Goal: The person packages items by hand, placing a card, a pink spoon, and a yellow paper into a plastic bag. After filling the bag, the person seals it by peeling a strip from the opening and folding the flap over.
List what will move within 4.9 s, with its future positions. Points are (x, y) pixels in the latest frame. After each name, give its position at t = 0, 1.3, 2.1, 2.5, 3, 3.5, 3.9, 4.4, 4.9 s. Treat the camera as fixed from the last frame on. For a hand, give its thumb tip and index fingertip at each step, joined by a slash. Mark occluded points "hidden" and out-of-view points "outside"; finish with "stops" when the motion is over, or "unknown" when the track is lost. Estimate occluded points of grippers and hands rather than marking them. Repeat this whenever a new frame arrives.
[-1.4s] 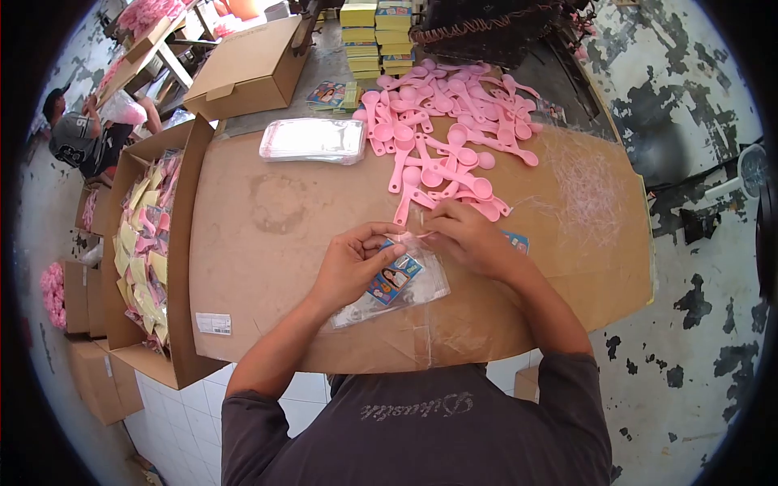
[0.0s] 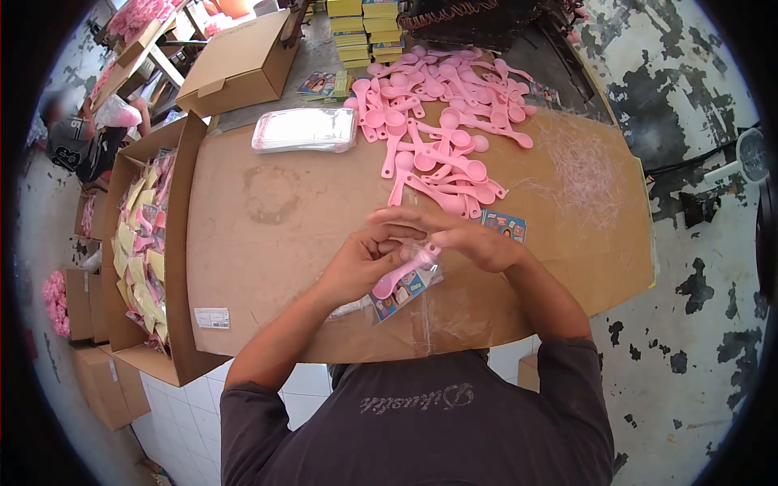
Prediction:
blue printed card with yellow back: (401, 292) (409, 273) (401, 262) (411, 256) (419, 253) (417, 254) (416, 249) (382, 248) (148, 218)
clear plastic bag: (402, 281) (409, 259) (401, 256) (415, 253) (423, 250) (422, 250) (422, 250) (388, 251) hidden
left hand: (413, 253)/(422, 238) (415, 242)/(413, 209) (407, 229)/(417, 216) (413, 222)/(419, 216) (406, 224)/(412, 217) (398, 231)/(405, 221) (399, 225)/(406, 216) (370, 252)/(370, 243) (382, 255)/(381, 234)
right hand: (428, 244)/(388, 212) (433, 218)/(429, 203) (598, 176)/(596, 162) (472, 222)/(468, 200) (439, 224)/(434, 216) (446, 225)/(438, 219) (441, 229)/(434, 208) (462, 240)/(456, 219) (517, 230)/(521, 216)

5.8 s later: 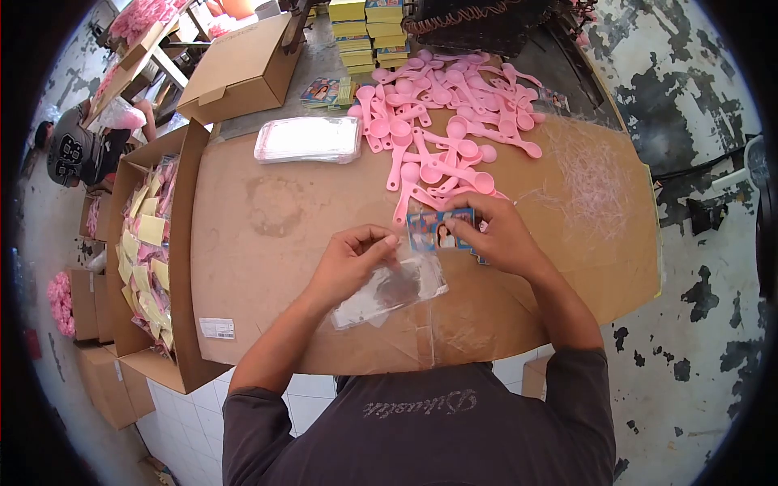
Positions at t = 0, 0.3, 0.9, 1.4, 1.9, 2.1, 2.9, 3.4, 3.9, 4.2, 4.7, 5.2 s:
blue printed card with yellow back: (440, 231) (439, 231) (405, 280) (393, 275) (412, 286) (415, 282) (427, 295) (435, 304) (412, 291) (416, 283) (427, 276) (429, 263)
pink plastic spoon: (428, 199) (428, 199) (428, 199) (430, 193) (434, 226) (410, 278) (443, 274) hidden hidden hidden hidden (429, 295)
clear plastic bag: (395, 270) (394, 270) (402, 274) (400, 264) (411, 274) (411, 273) (433, 262) (429, 281) (411, 279) (414, 275) (425, 273) (427, 265)
left hand: (391, 242)/(396, 240) (401, 247)/(407, 245) (405, 252)/(409, 239) (400, 252)/(401, 227) (410, 257)/(417, 241) (407, 252)/(415, 237) (431, 283)/(438, 228) (432, 255)/(434, 232) (420, 249)/(424, 222) (417, 236)/(420, 221) (415, 236)/(424, 224) (399, 239)/(406, 231)
right hand: (452, 226)/(445, 212) (450, 227)/(442, 211) (429, 264)/(425, 252) (434, 205)/(432, 181) (443, 218)/(443, 177) (434, 236)/(421, 215) (459, 258)/(452, 245) (448, 248)/(448, 230) (524, 214)/(522, 222) (610, 202)/(609, 176) (441, 249)/(431, 235) (447, 235)/(438, 227)

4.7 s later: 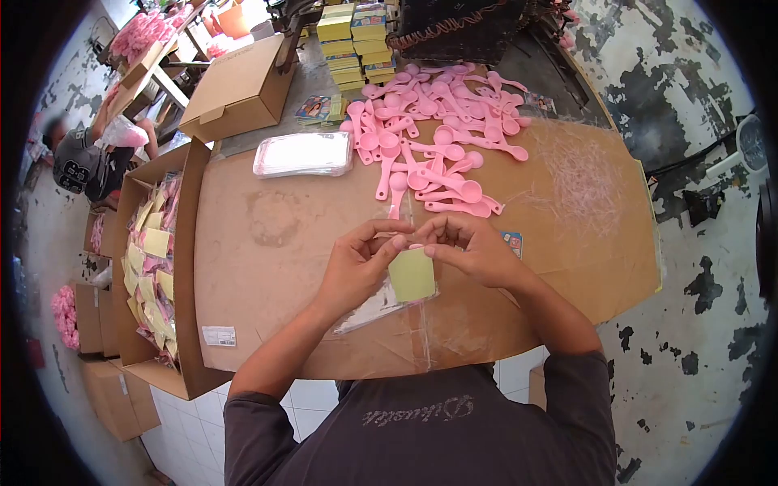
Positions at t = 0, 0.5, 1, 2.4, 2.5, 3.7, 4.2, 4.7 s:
blue printed card with yellow back: (412, 275) (418, 266) (410, 271) (156, 219) stops
blue printed card with yellow back: (512, 243) (512, 243) (512, 243) (498, 248) (497, 247) (426, 239) (410, 255) (374, 277)
clear plastic bag: (371, 311) (371, 311) (371, 311) (391, 288) (391, 285) (378, 276) (379, 282) (385, 282)
left hand: (401, 239)/(410, 228) (389, 244)/(395, 236) (384, 247)/(390, 238) (393, 276)/(387, 267) (392, 274)/(385, 265) (387, 253)/(378, 216) (401, 266)/(394, 227) (394, 261)/(391, 225)
right hand: (427, 250)/(419, 238) (434, 237)/(425, 230) (432, 248)/(426, 241) (510, 245)/(512, 233) (509, 246)/(511, 235) (443, 239)/(437, 219) (434, 253)/(420, 232) (422, 267)/(412, 256)

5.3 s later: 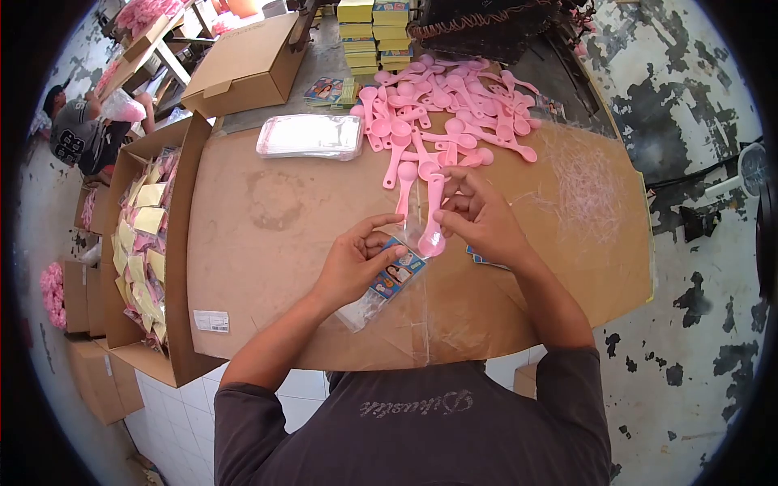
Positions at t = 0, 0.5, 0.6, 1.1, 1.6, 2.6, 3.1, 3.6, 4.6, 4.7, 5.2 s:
blue printed card with yellow back: (397, 270) (401, 277) (399, 288) (418, 277) (444, 263) (401, 260) (407, 271) (413, 270) (421, 266) (423, 266) (424, 259)
pink plastic spoon: (433, 219) (403, 254) (386, 294) (446, 263) (426, 273) (397, 287) (403, 293) (409, 300) (414, 296) (416, 296) (419, 286)
clear plastic bag: (396, 270) (398, 275) (395, 285) (442, 258) (442, 260) (401, 258) (407, 266) (413, 270) (424, 266) (425, 267) (423, 260)
left hand: (401, 250)/(401, 220) (402, 247)/(408, 229) (401, 251)/(409, 231) (402, 254)/(407, 211) (441, 247)/(445, 211) (392, 232)/(400, 214) (397, 236)/(404, 217) (405, 241)/(415, 237) (396, 245)/(407, 237) (396, 243)/(406, 235) (400, 242)/(408, 225)
right hand: (438, 212)/(435, 175) (426, 232)/(424, 205) (435, 233)/(426, 218) (463, 248)/(459, 242) (475, 221)/(472, 203) (605, 204)/(604, 186) (601, 170)/(600, 166) (475, 238)/(468, 217) (447, 241)/(437, 234) (447, 240)/(437, 235) (441, 264)/(430, 231)

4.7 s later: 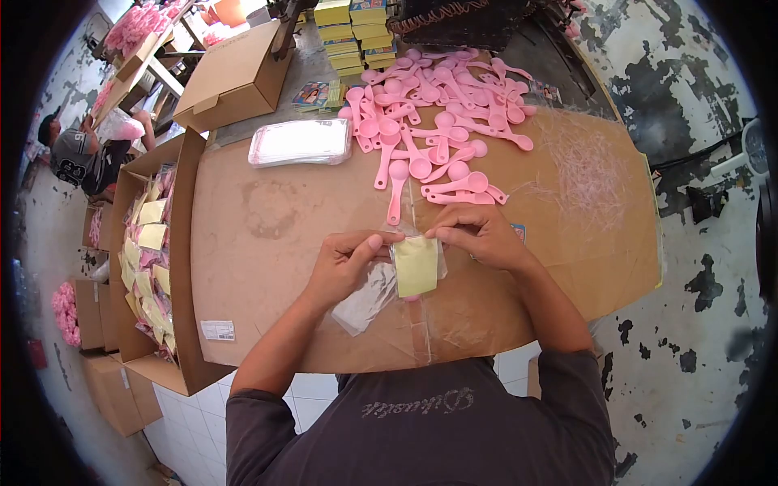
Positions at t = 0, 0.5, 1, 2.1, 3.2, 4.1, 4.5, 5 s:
blue printed card with yellow back: (416, 267) (416, 259) (159, 228) hidden hidden hidden hidden hidden
blue printed card with yellow back: (518, 231) (518, 231) (501, 242) (426, 261) (391, 260) (391, 278) (395, 283) (394, 300)
pink plastic spoon: (411, 298) (414, 288) (176, 235) hidden hidden hidden hidden hidden
pink plastic spoon: (459, 185) (459, 185) (459, 185) (459, 185) (459, 185) (433, 223) (411, 239) (383, 298)
clear plastic bag: (418, 267) (416, 261) (169, 234) hidden hidden hidden hidden hidden
clear plastic bag: (367, 298) (367, 298) (367, 298) (355, 281) (373, 269) (379, 287) (381, 286) (366, 305)
left hand: (387, 245)/(397, 237) (390, 245)/(399, 226) (177, 273)/(191, 231) (366, 233)/(370, 226) (388, 247)/(395, 243) (393, 252)/(400, 243) (395, 254)/(403, 246) (394, 266)/(407, 254)
right hand: (439, 239)/(429, 234) (434, 264)/(422, 231) (511, 242)/(513, 215) (434, 251)/(422, 242) (422, 252)/(414, 236) (440, 215)/(436, 176) (422, 231)/(419, 195) (420, 284)/(406, 280)

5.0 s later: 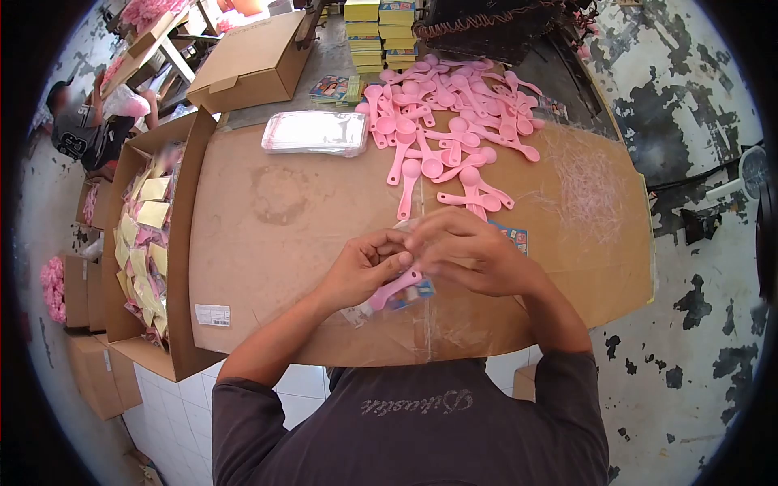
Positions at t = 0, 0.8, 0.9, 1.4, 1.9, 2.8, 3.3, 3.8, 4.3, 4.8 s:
blue printed card with yellow back: (410, 289) (421, 286) (420, 286) (410, 275) (417, 287) (418, 296) (430, 277) (436, 282) (427, 276) (426, 271)
pink plastic spoon: (394, 289) (413, 315) (413, 316) (410, 309) (419, 319) (418, 320) (432, 308) hidden hidden hidden
clear plastic bag: (401, 282) (419, 283) (419, 282) (413, 269) (419, 277) (419, 288) (430, 275) (436, 277) (427, 274) (427, 271)
left hand: (406, 259)/(418, 249) (416, 262)/(422, 238) (417, 263)/(423, 238) (403, 253)/(411, 243) (406, 252)/(415, 239) (408, 262)/(415, 230) (419, 264)/(427, 252) (416, 259)/(427, 257) (408, 253)/(417, 240) (408, 250)/(418, 238)
right hand: (434, 276)/(422, 271) (449, 241)/(446, 228) (437, 249)/(434, 234) (530, 211)/(529, 214) (560, 209)/(564, 184) (439, 273)/(436, 269) (451, 245)/(444, 237) (450, 251)/(447, 229) (438, 259)/(435, 247) (446, 249)/(440, 240)

